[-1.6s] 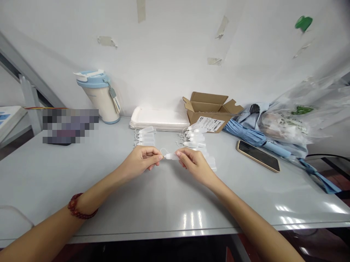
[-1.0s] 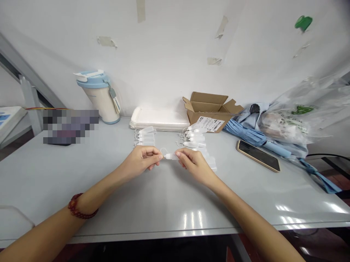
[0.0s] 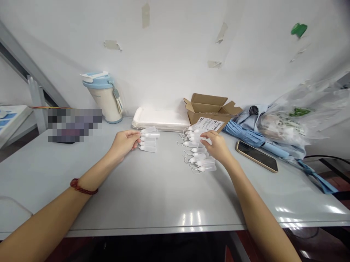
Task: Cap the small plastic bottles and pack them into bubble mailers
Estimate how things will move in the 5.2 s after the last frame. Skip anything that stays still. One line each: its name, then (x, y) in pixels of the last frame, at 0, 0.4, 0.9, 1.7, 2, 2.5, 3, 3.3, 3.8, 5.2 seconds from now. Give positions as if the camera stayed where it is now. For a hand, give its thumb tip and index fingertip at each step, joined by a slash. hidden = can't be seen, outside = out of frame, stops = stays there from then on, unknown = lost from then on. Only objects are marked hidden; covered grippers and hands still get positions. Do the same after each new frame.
small clear bottle with white cap: hidden (198, 138) (197, 136) (179, 147) (180, 148) (179, 149) (179, 149) (178, 150) stops
left hand: (142, 135)/(142, 135) (145, 136)/(144, 131) (151, 140)/(151, 135) (167, 155)/(167, 158) (167, 153)/(165, 160) (167, 153)/(165, 159) (167, 152)/(164, 160) (166, 153)/(163, 161) (166, 156)/(164, 163) (166, 151)/(167, 159)
right hand: (203, 140)/(200, 138) (202, 142)/(198, 138) (202, 138)/(199, 134) (188, 142)/(186, 144) (187, 142)/(186, 146) (187, 143)/(185, 147) (186, 143)/(185, 148) (185, 145)/(184, 149) (182, 148)/(181, 153) (184, 148)/(182, 151)

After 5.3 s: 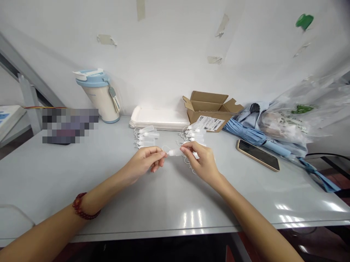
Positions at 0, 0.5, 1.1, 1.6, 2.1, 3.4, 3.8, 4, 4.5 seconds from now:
small clear bottle with white cap: (176, 153) (174, 155) (175, 152) (175, 153) (171, 154) (146, 138) (149, 141) (149, 141) hidden
small clear bottle with white cap: hidden hidden hidden hidden hidden (198, 131) (199, 132) (201, 129) (186, 138)
small clear bottle with white cap: hidden hidden hidden hidden hidden (147, 150) (148, 153) (147, 159) (147, 163)
left hand: (166, 153)/(164, 161) (165, 155)/(163, 163) (164, 151)/(162, 162) (165, 154)/(163, 161) (160, 150)/(157, 159) (136, 133)/(137, 130) (143, 140)/(146, 140) (144, 142)/(147, 140) (157, 145)/(160, 145)
right hand: (183, 148)/(181, 152) (180, 150)/(178, 154) (181, 149)/(180, 153) (181, 148)/(180, 153) (176, 154)/(176, 157) (205, 135)/(201, 130) (204, 137)/(200, 132) (207, 132)/(204, 130) (193, 138)/(188, 137)

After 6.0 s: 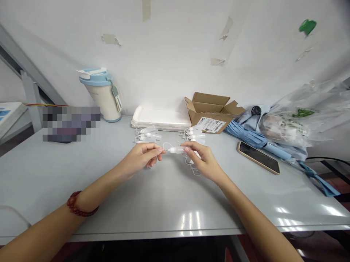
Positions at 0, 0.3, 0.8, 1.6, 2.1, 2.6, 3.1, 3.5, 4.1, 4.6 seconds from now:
right hand: (185, 148)/(180, 148) (185, 148)/(180, 148) (183, 149)/(178, 148) (181, 153)/(176, 150) (184, 150)/(179, 147) (182, 154)/(176, 150) (181, 154)/(177, 151) (182, 152)/(178, 148) (184, 150)/(180, 148) (181, 153)/(177, 151)

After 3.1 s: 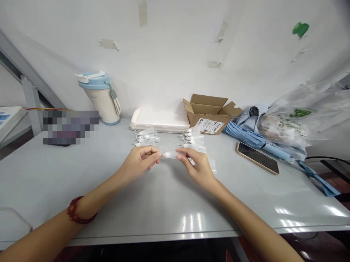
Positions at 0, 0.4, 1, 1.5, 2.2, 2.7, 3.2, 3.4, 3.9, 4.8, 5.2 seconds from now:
small clear bottle with white cap: (171, 155) (173, 153) (174, 153) (172, 156) (147, 133) stops
small clear bottle with white cap: hidden hidden hidden hidden (198, 138) (198, 138) (197, 138) (199, 136) (182, 144) (178, 150) (177, 151)
left hand: (161, 153)/(159, 163) (161, 150)/(161, 157) (161, 151)/(159, 157) (162, 155)/(158, 164) (142, 137)/(138, 144) (137, 138)/(136, 142) (140, 138)/(140, 138) (145, 140)/(147, 140) (161, 154)/(162, 151) (163, 154)/(164, 159) (164, 154)/(164, 160)
right hand: (180, 156)/(175, 152) (181, 153)/(177, 150) (182, 152)/(178, 150) (180, 155)/(176, 153) (202, 138)/(198, 134) (201, 140)/(196, 136) (201, 140)/(198, 137) (201, 137)/(199, 135) (189, 145)/(186, 141) (185, 149)/(183, 145) (185, 150)/(182, 147)

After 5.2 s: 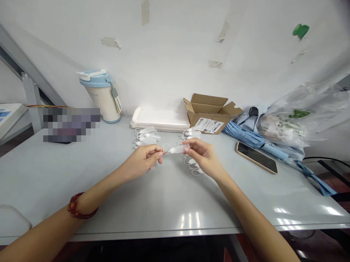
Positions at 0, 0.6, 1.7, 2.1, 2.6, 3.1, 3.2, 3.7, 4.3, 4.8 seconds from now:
small clear bottle with white cap: (177, 149) (175, 151) (176, 150) (175, 152) (173, 154) (173, 151) (175, 151) (172, 153) (153, 144) (148, 144)
left hand: (164, 152)/(164, 158) (163, 154)/(163, 160) (163, 150)/(164, 158) (164, 153)/(163, 159) (164, 154)/(161, 162) (163, 150)/(161, 160) (163, 148)/(161, 159) (164, 153)/(161, 162) (145, 141)/(138, 149) (141, 141)/(135, 148)
right hand: (185, 149)/(182, 145) (181, 150)/(179, 148) (183, 150)/(181, 147) (182, 150)/(180, 148) (180, 152)/(178, 150) (181, 152)/(180, 148) (181, 151)/(180, 148) (179, 153)/(178, 150) (195, 155)/(194, 154) (197, 162)/(193, 158)

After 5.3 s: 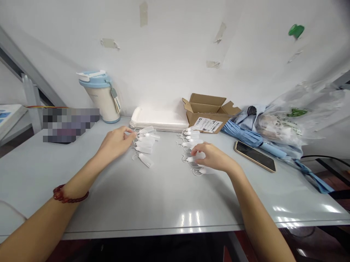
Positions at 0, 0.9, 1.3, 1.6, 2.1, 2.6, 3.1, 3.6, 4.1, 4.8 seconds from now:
small clear bottle with white cap: (194, 158) (178, 154) (177, 157) (177, 156) (177, 156) (175, 155) (173, 156) (172, 158) (174, 156) (171, 161)
left hand: (138, 134)/(135, 135) (164, 157)/(166, 159) (164, 155)/(165, 160) (165, 155)/(166, 161) (166, 155)/(166, 160) (165, 155)/(164, 161) (164, 157)/(164, 162) (165, 159)/(164, 166) (166, 159)/(167, 160) (165, 161)/(163, 166)
right hand: (197, 161)/(192, 158) (181, 153)/(176, 155) (180, 153)/(175, 156) (180, 154)/(175, 156) (180, 153)/(175, 157) (177, 152)/(173, 156) (176, 154)/(172, 157) (175, 155)/(172, 159) (177, 152)/(174, 156) (173, 157)/(170, 161)

